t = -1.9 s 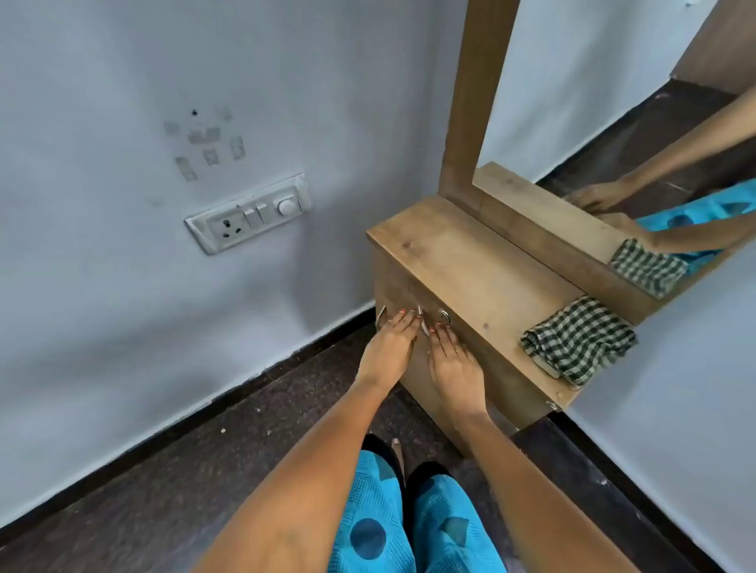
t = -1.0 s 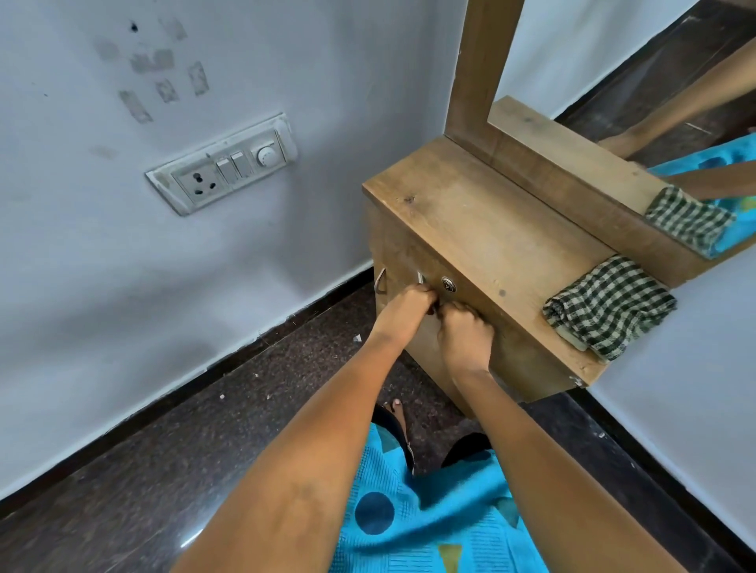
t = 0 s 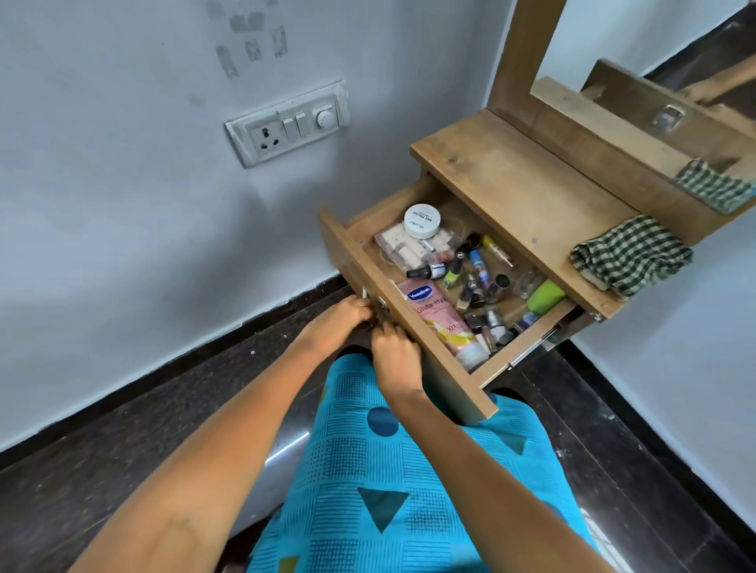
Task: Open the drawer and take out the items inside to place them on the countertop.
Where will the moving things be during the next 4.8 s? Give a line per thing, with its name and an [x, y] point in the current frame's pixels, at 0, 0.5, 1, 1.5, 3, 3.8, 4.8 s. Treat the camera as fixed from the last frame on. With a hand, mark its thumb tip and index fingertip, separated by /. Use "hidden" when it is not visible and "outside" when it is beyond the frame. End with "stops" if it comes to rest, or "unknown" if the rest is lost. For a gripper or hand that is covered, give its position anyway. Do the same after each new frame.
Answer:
wooden drawer: [443, 295] [438, 295] [442, 293] [438, 291] [424, 302] stops
pink Vaseline lotion tube: [442, 321] [442, 321] [442, 321] [442, 321] [420, 327] [419, 327] [498, 219]
left hand: [361, 324]/[379, 315] [346, 345]/[363, 332] [384, 325]/[397, 301] [380, 330]/[389, 314] [405, 301]/[378, 294] [385, 290]/[374, 280] [453, 191]/[431, 180]
right hand: [375, 385]/[374, 366] [364, 389]/[362, 353] [414, 358]/[418, 334] [412, 379]/[412, 357] [426, 377]/[450, 338] [431, 365]/[447, 332] [524, 273]/[552, 228]

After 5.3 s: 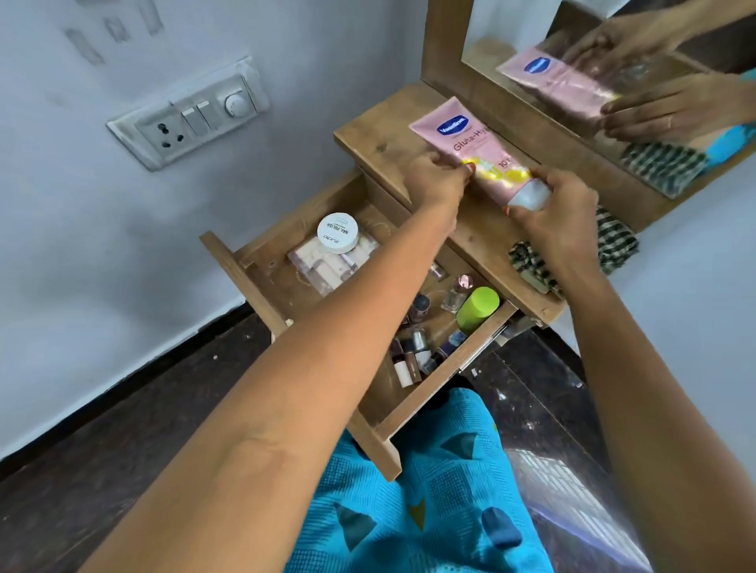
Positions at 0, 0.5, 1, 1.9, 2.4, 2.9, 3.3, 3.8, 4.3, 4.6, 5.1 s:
pink Vaseline lotion tube: [478, 156] [508, 162] [504, 159] [511, 162] stops
clear plastic box with round white jar: [333, 254] [333, 254] [333, 254] [326, 252] [323, 247] [314, 235] [329, 178] [368, 129] [374, 122] [372, 124] [384, 127]
left hand: [470, 175]/[462, 163] [490, 183]/[497, 168] [451, 196]/[456, 172] [321, 254]/[308, 257] [322, 256]/[315, 255] [304, 240]/[301, 240] [313, 187]/[306, 185] [349, 144]/[344, 139] [360, 131]/[360, 142] [361, 139]/[354, 142] [409, 245]/[422, 227]
right hand: [507, 207]/[533, 164] [552, 195]/[571, 152] [535, 204]/[553, 158] [329, 247]/[350, 207] [328, 246]/[347, 206] [318, 231]/[340, 187] [345, 179]/[365, 129] [384, 132]/[408, 80] [385, 124]/[414, 75] [384, 127]/[412, 84] [438, 184]/[436, 169]

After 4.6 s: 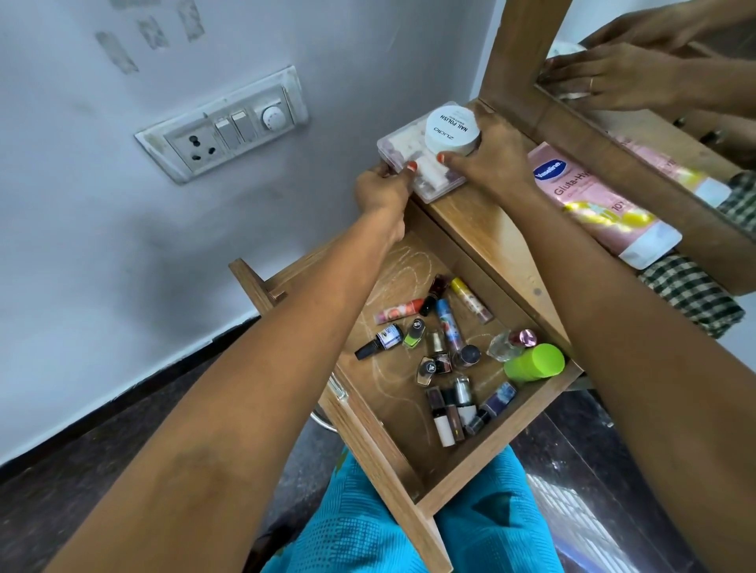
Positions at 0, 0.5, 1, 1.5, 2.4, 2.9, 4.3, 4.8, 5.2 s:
clear plastic box with round white jar: [428, 151] [443, 160] stops
glass perfume bottle with pink cap: [512, 344] [512, 344] [514, 343] [516, 345] [521, 313] [577, 232] [594, 220] stops
lime green bottle: [534, 364] [534, 364] [534, 364] [536, 364] [574, 337] [630, 262] [629, 251] stops
left hand: [415, 167]/[404, 169] [463, 292]/[481, 274] [509, 357]/[515, 332] [497, 348]/[514, 338] [521, 320]/[524, 286] [578, 245]/[583, 210] [442, 316]/[461, 295] [421, 376]/[434, 346] [433, 367]/[439, 334]
right hand: [440, 154]/[474, 107] [505, 229]/[504, 210] [555, 394]/[571, 369] [521, 375]/[551, 361] [559, 337]/[615, 294] [618, 255]/[673, 213] [566, 331]/[578, 306] [471, 377]/[465, 337] [473, 372]/[466, 339]

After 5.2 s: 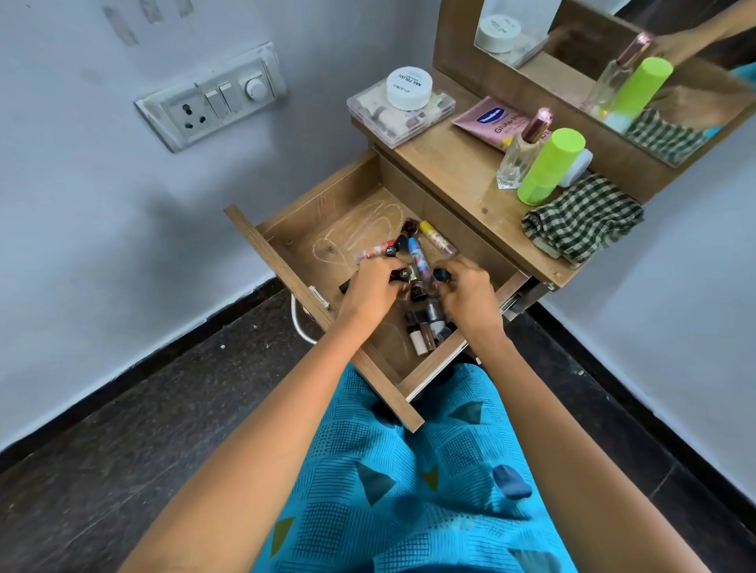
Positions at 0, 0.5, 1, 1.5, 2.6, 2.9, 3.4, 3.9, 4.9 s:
gold nail polish with tall black cap: [402, 279] [420, 191] [438, 114] [451, 107] stops
mauve nail polish with wide grey cap: [441, 278] [455, 201] [464, 130] [465, 121] stops
green nail polish with black cap: [391, 253] [391, 253] [391, 253] [391, 253] [391, 257] [391, 258] [392, 224] [410, 119] [428, 113]
blue lip balm tube: [418, 256] [418, 256] [418, 256] [418, 256] [418, 253] [420, 255] [429, 230] [454, 127] [444, 123]
left hand: [404, 281]/[409, 257] [419, 176]/[423, 149] [431, 102]/[440, 86] [443, 106]/[454, 83] [395, 259]/[398, 239] [394, 258]/[395, 241] [389, 216]/[392, 194] [411, 111]/[406, 88] [415, 109]/[422, 85]
right hand: [439, 286]/[432, 261] [457, 202]/[456, 173] [480, 120]/[465, 109] [474, 121]/[471, 85] [425, 268]/[427, 261] [424, 271]/[434, 265] [436, 229]/[438, 219] [468, 108]/[462, 92] [455, 112]/[446, 96]

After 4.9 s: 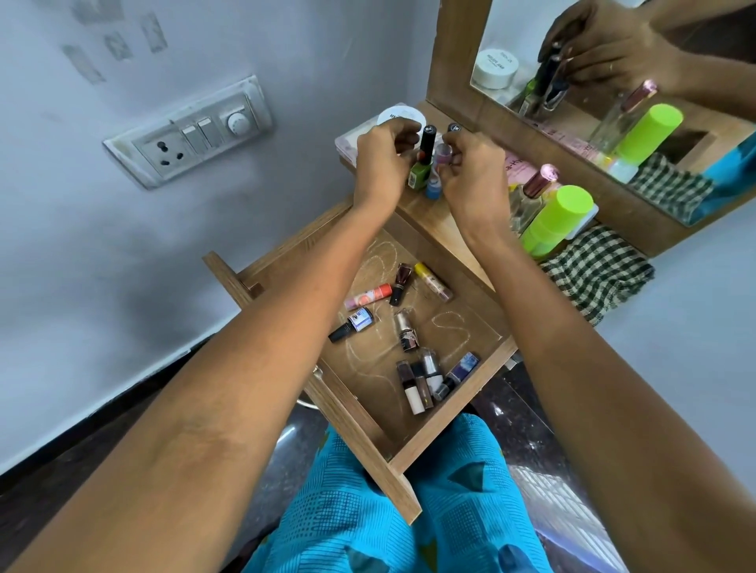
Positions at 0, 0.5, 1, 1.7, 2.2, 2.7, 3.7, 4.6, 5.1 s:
pink and red lip balm tube: [369, 297] [369, 297] [372, 296] [373, 295] [376, 283] [419, 225] [448, 191] [449, 178] [449, 178]
yellow lip balm tube: [433, 281] [433, 281] [428, 278] [428, 279] [427, 291] [457, 220] [463, 193] [466, 175] [466, 175]
left hand: [408, 155]/[414, 129] [374, 218]/[385, 201] [353, 296]/[358, 287] [354, 297]/[356, 294] [370, 278]/[369, 263] [410, 215]/[416, 198] [430, 216]/[434, 205] [413, 227]/[414, 213] [348, 323]/[351, 315]
right hand: [450, 162]/[440, 143] [448, 200]/[443, 181] [436, 301]/[433, 293] [440, 295]/[444, 283] [439, 293]/[437, 282] [465, 216]/[465, 195] [470, 215]/[467, 202] [471, 227]/[471, 205] [437, 304]/[425, 297]

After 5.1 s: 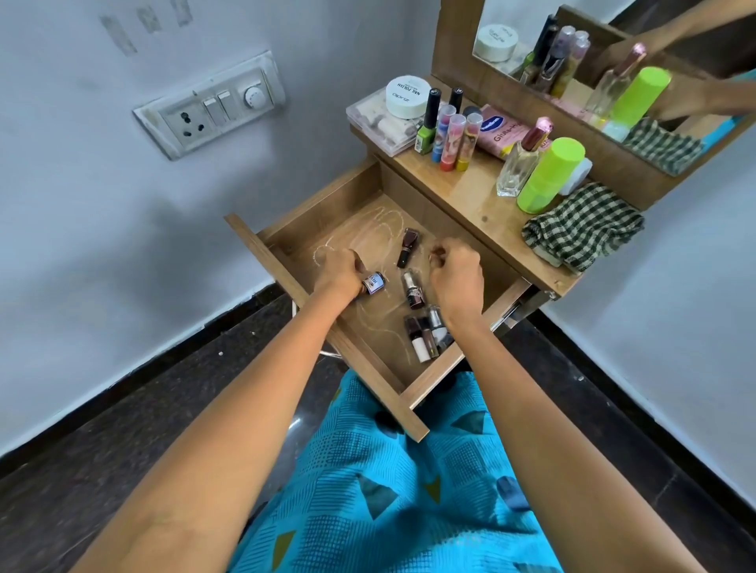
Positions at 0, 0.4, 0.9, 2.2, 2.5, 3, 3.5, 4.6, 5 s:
black nail polish with white-blue label: [371, 284] [374, 286] [379, 278] [463, 171] [465, 171] [465, 160] stops
dark nail polish with silver cap: [413, 291] [409, 283] [411, 283] [487, 182] [485, 172] [488, 155] [488, 147] stops
left hand: [359, 280]/[362, 273] [348, 288]/[348, 272] [359, 278]/[361, 270] [467, 168]/[465, 149] [452, 187]/[455, 163] [455, 182]/[452, 172] [456, 180]/[453, 170] [425, 321]/[429, 325] [425, 320]/[423, 318]
right hand: [442, 257]/[432, 252] [406, 280]/[416, 278] [403, 284]/[412, 281] [477, 197]/[495, 171] [480, 191]/[489, 192] [487, 175]/[491, 184] [481, 177]/[481, 184] [448, 302]/[448, 293] [434, 302]/[454, 281]

